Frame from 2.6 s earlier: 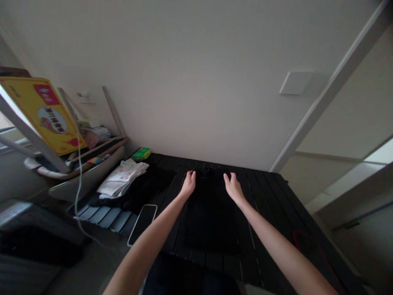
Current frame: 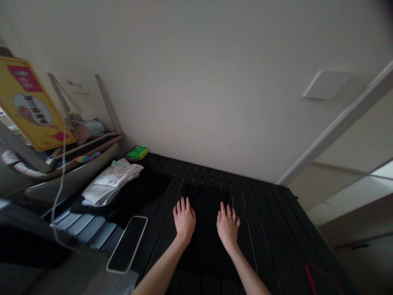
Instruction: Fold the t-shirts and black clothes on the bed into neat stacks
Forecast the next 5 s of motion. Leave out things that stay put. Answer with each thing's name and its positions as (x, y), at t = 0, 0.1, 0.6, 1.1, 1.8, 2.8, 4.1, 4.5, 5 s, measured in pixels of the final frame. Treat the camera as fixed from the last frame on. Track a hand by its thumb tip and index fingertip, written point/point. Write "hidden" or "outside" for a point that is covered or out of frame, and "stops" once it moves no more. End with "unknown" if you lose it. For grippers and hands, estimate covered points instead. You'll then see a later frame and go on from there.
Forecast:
black garment: (206, 223) (207, 225) (244, 233) (293, 211) (293, 215) stops
small patterned white t-shirt: (114, 176) (114, 176) (114, 176) (114, 176) (114, 176) (113, 179) (196, 233) (204, 241) (203, 224)
left hand: (191, 208)/(189, 197) (189, 216)/(190, 202) (226, 215)/(229, 204) (280, 213)/(269, 189) (179, 202)/(178, 189) (118, 182)/(122, 180) (191, 227)/(191, 218) (171, 210)/(177, 206) (182, 180)/(185, 172)
right hand: (221, 212)/(222, 202) (223, 217)/(221, 206) (257, 213)/(246, 200) (290, 202)/(294, 194) (246, 214)/(250, 203) (219, 218)/(222, 207) (218, 218)/(215, 216) (237, 221)/(235, 220) (245, 186)/(244, 181)

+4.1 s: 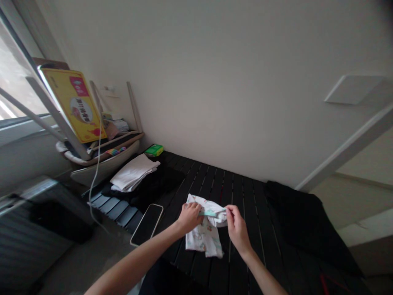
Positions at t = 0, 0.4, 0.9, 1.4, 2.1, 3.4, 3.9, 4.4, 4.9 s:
small patterned white t-shirt: (206, 225) (214, 231) (213, 217) (214, 208) (212, 225) (224, 230) (224, 227) stops
left hand: (202, 219)/(202, 211) (185, 200)/(190, 197) (196, 175)/(199, 168) (202, 218)/(204, 206) (181, 217)/(182, 205) (222, 203)/(221, 192) unknown
right hand: (229, 211)/(225, 210) (247, 215)/(244, 215) (257, 185)/(256, 181) (233, 236)/(225, 223) (243, 256)/(235, 237) (189, 279)/(202, 248) (228, 229)/(236, 219) (245, 221)/(244, 213) (248, 218)/(246, 212)

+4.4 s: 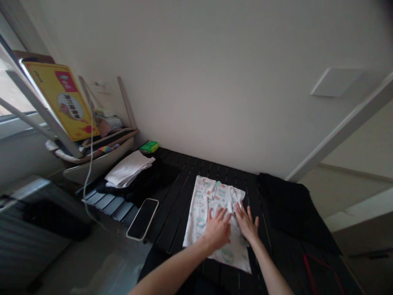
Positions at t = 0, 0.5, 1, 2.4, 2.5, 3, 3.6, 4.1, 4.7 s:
small patterned white t-shirt: (216, 216) (215, 217) (205, 216) (205, 229) (206, 226) (205, 211) (224, 210) (312, 220) (302, 222)
left hand: (229, 226)/(231, 213) outside/(253, 258) (222, 276)/(216, 239) (191, 219)/(195, 215) (193, 207)/(196, 200) (203, 217)/(201, 202) (220, 223)/(228, 211) (264, 227)/(272, 215) (167, 191)/(171, 186)
right hand: (237, 212)/(236, 204) (239, 209)/(238, 203) (206, 196)/(210, 185) (218, 227)/(216, 231) (219, 214)/(217, 215) (207, 216)/(210, 204) (230, 226)/(227, 208) (291, 208)/(294, 199) (244, 212)/(249, 202)

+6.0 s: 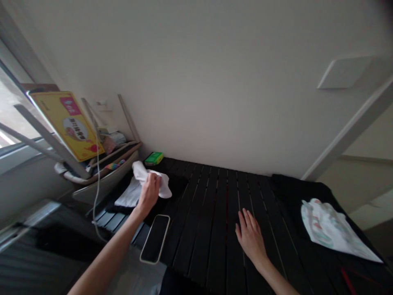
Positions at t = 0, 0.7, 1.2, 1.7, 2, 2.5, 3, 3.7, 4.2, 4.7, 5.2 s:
plain white t-shirt: (154, 180) (231, 236) (234, 267) (241, 269) (246, 274) (246, 266) (242, 268) (240, 246) (220, 207) (223, 209) (225, 218)
left hand: (159, 179)/(158, 181) (216, 206)/(212, 194) (216, 231)/(217, 225) (223, 266)/(231, 262) (217, 234)/(219, 235) (201, 222)/(206, 221) (221, 223)/(221, 207) (183, 213)/(195, 205) (187, 182)/(193, 170) (198, 237)/(207, 236) (186, 237)/(196, 235)
right hand: (236, 226)/(239, 213) (240, 226)/(235, 225) (232, 244)/(235, 225) (248, 244)/(233, 222) (251, 224)/(247, 221) (256, 218)/(253, 219) (250, 234)/(241, 225) (277, 219)/(265, 214) (244, 186)/(242, 176) (267, 233)/(255, 232) (285, 263)/(263, 246)

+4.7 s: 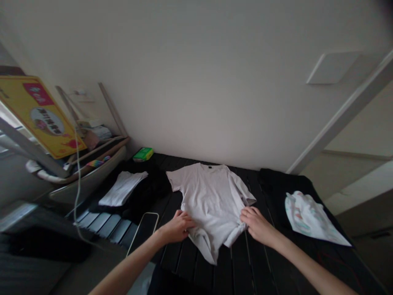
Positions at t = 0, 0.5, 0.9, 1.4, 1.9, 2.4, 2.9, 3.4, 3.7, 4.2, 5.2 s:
plain white t-shirt: (212, 205) (213, 214) (215, 212) (221, 231) (221, 219) (215, 219) (211, 219) (210, 218) (209, 220) (207, 222) (204, 216)
left hand: (186, 234)/(195, 233) (173, 236)/(184, 233) (175, 243)/(187, 242) (194, 221)/(199, 216) (205, 234)/(207, 217) (205, 234)/(207, 217) (200, 230)/(203, 216) unknown
right hand: (253, 226)/(243, 225) (269, 253)/(249, 239) (269, 252)/(248, 238) (257, 230)/(251, 221) (263, 195)/(263, 196) (221, 177)/(221, 177) (222, 196)/(221, 194) (211, 181)/(214, 182) (220, 205)/(220, 195) (233, 263)/(229, 254) (212, 223)/(214, 207)

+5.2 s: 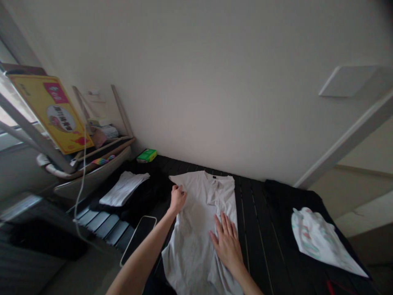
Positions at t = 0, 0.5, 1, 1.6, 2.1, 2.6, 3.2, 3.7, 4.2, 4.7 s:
plain white t-shirt: (204, 225) (214, 229) (212, 230) (214, 232) (217, 242) (217, 260) (214, 232) (213, 229) (269, 232) (323, 229)
left hand: (184, 193)/(185, 188) (227, 211)/(230, 201) (213, 194)/(219, 181) (210, 215)/(214, 207) outside outside (208, 217)/(208, 200) (206, 231)/(205, 217) (264, 241)/(272, 224) (253, 248)/(267, 240)
right hand: (212, 233)/(215, 216) (214, 235)/(218, 217) (217, 235)/(216, 215) (220, 245)/(211, 228) (220, 261)/(216, 235) outside (219, 223)/(220, 207) (223, 230)/(225, 219) (287, 238)/(277, 216) (268, 232)/(271, 219)

